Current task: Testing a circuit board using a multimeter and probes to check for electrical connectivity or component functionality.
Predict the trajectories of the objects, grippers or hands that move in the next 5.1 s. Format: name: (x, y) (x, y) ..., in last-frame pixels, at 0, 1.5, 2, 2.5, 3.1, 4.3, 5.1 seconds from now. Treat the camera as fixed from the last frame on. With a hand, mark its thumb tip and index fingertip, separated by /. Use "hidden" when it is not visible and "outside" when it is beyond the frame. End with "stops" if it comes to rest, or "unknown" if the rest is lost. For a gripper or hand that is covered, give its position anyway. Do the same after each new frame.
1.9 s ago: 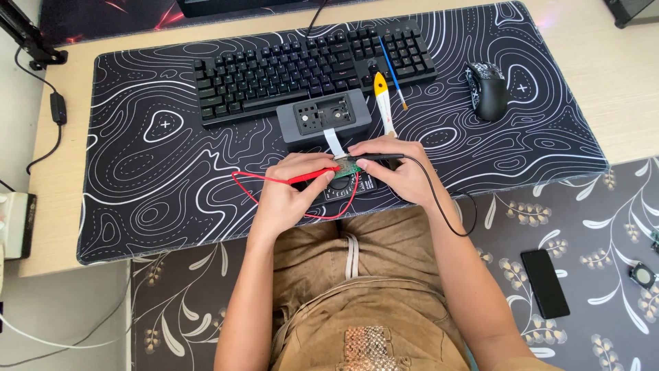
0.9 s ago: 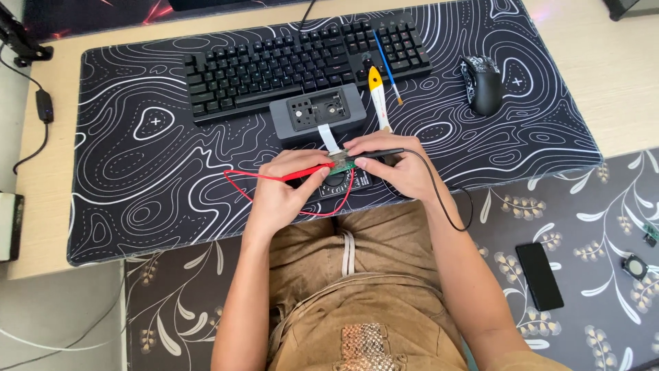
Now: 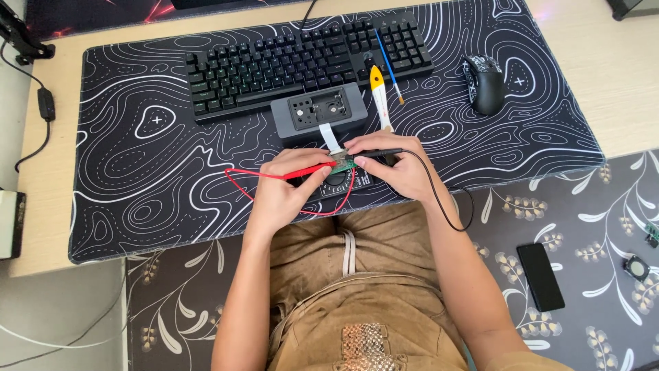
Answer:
black multimeter probe: (376, 153) (378, 153) (415, 140) (436, 214) (466, 321) (367, 188) (387, 139)
right hand: (355, 159)/(348, 153) (357, 159)/(350, 152) (404, 147)/(398, 148) (525, 105)/(513, 125) (475, 334)/(483, 316) (352, 213)/(355, 200) (364, 148)/(359, 141)

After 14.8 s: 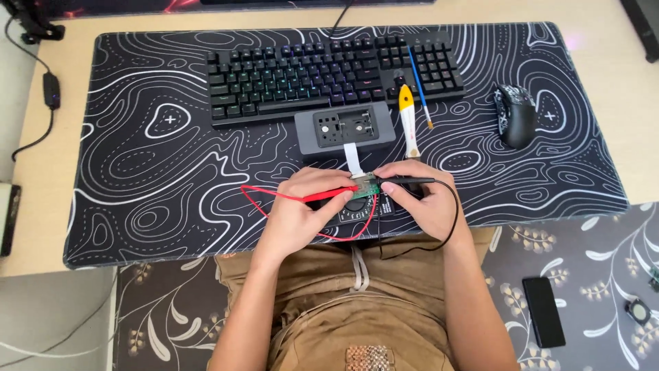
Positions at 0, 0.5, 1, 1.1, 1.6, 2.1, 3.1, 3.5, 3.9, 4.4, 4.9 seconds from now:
red multimeter probe: (329, 194) (329, 193) (327, 193) (327, 194) (328, 196) (330, 197) (330, 195) (334, 198) (331, 186) (344, 176) (331, 185)
left hand: (349, 194)/(358, 183) (350, 196)/(357, 184) (348, 197)/(357, 185) (348, 197)/(356, 185) (348, 197)/(356, 186) (349, 198)/(356, 188) (351, 197)/(359, 187) (352, 196)/(358, 188) (352, 181)/(355, 171) (364, 170)/(368, 163) (351, 184)/(353, 174)

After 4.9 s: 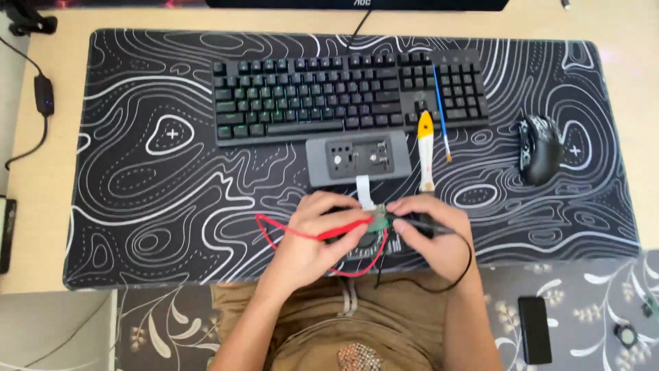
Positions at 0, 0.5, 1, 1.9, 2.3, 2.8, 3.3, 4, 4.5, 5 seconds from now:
red multimeter probe: (345, 229) (344, 232) (346, 230) (344, 231) (341, 229) (340, 231) (341, 228) (322, 224) (331, 235) (328, 220)
black multimeter probe: (422, 225) (426, 226) (426, 229) (414, 243) (410, 247) (435, 220) (423, 236) (428, 224) (418, 222) (417, 231)
grey device housing with ribbon cable: (358, 159) (358, 159) (358, 159) (358, 159) (358, 159) (358, 159) (358, 159) (358, 159) (358, 159) (372, 153)
left hand: (366, 229)/(370, 220) (365, 233)/(371, 226) (365, 230)/(373, 223) (363, 232)/(370, 223) (361, 229)/(368, 220) (361, 229)/(368, 221) (361, 229)/(368, 220) (347, 222)/(352, 215) (356, 240)/(359, 235) (350, 219)/(354, 216)
right hand: (394, 220)/(395, 213) (396, 222)/(396, 214) (398, 223)/(396, 214) (376, 261)/(386, 209) (368, 252)/(382, 208) (412, 208)/(428, 186) (382, 259)/(389, 204) (384, 256)/(395, 206) (384, 230)/(387, 203) (383, 230)/(388, 206)

